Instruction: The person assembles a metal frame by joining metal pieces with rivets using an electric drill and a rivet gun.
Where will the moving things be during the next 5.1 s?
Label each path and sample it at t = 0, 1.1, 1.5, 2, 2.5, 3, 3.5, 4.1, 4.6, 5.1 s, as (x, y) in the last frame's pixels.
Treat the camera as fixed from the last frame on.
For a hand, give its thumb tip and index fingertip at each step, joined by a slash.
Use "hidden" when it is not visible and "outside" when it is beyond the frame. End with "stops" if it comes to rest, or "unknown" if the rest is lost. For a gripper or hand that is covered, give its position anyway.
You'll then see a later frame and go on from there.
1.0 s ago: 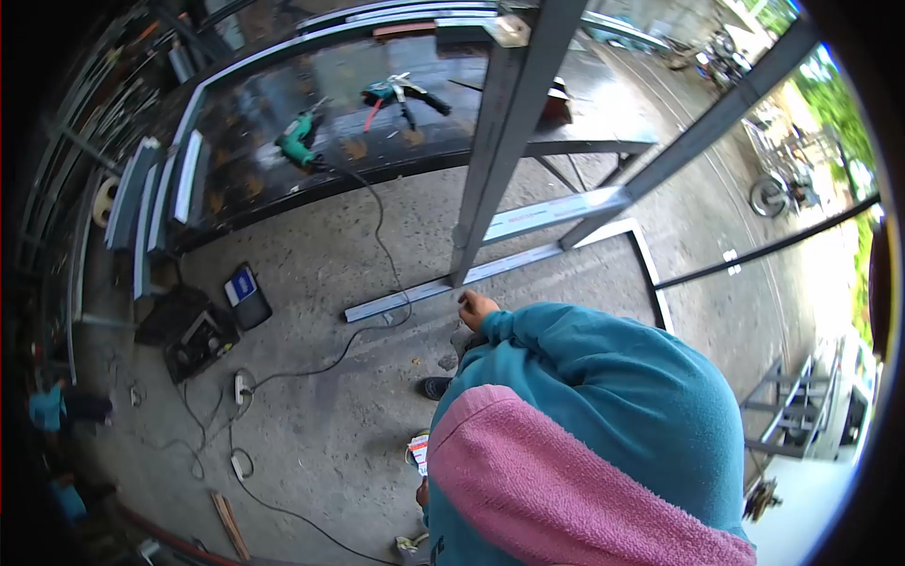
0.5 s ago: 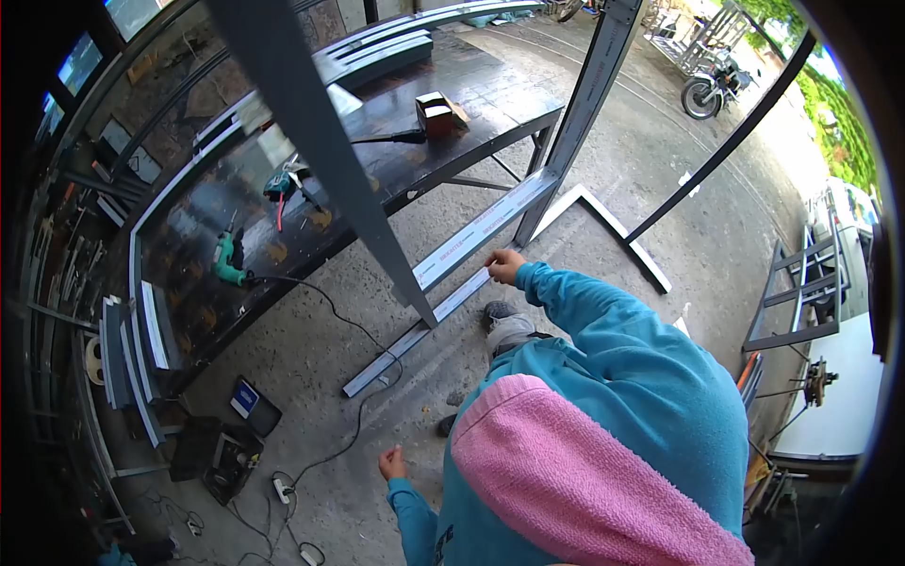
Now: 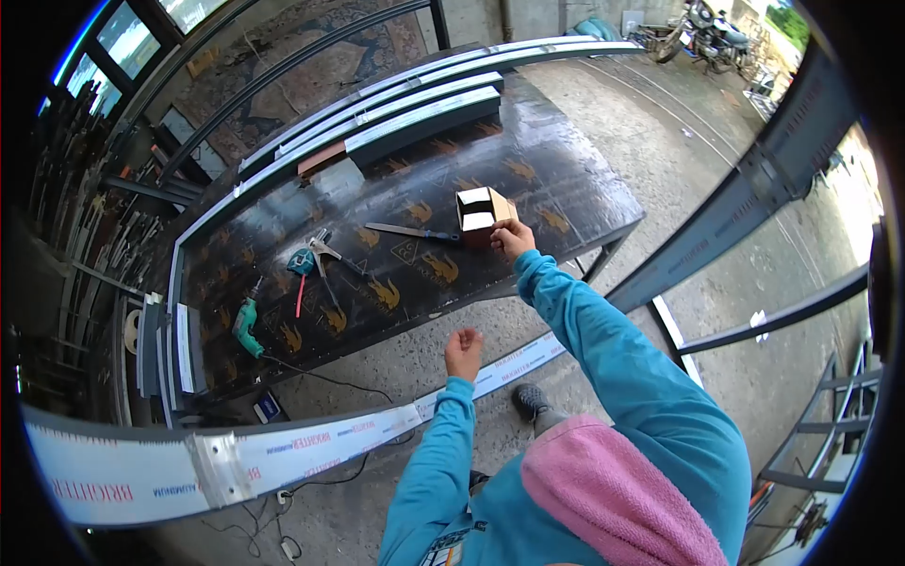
short rectangular aluminum tube with white film: (163, 371) (163, 371) (163, 371) (163, 371) (163, 371) (163, 371) (173, 382) (179, 482) (213, 565) outside
left hand: (481, 334)/(473, 331) (445, 293)/(408, 283) (425, 492)/(420, 482) (251, 512)/(256, 511) (207, 498)/(214, 501) (169, 456)/(182, 466) (174, 426)/(189, 437) (196, 523)/(203, 523) outside outside
right hand: (496, 231)/(493, 227) (495, 293)/(492, 290) (498, 446)/(499, 445) (444, 461)/(448, 461) (278, 457)/(280, 457) (268, 452)/(270, 454) (233, 452)/(236, 453) (261, 458)/(264, 458) (272, 483)/(273, 481) (369, 513)/(373, 516)

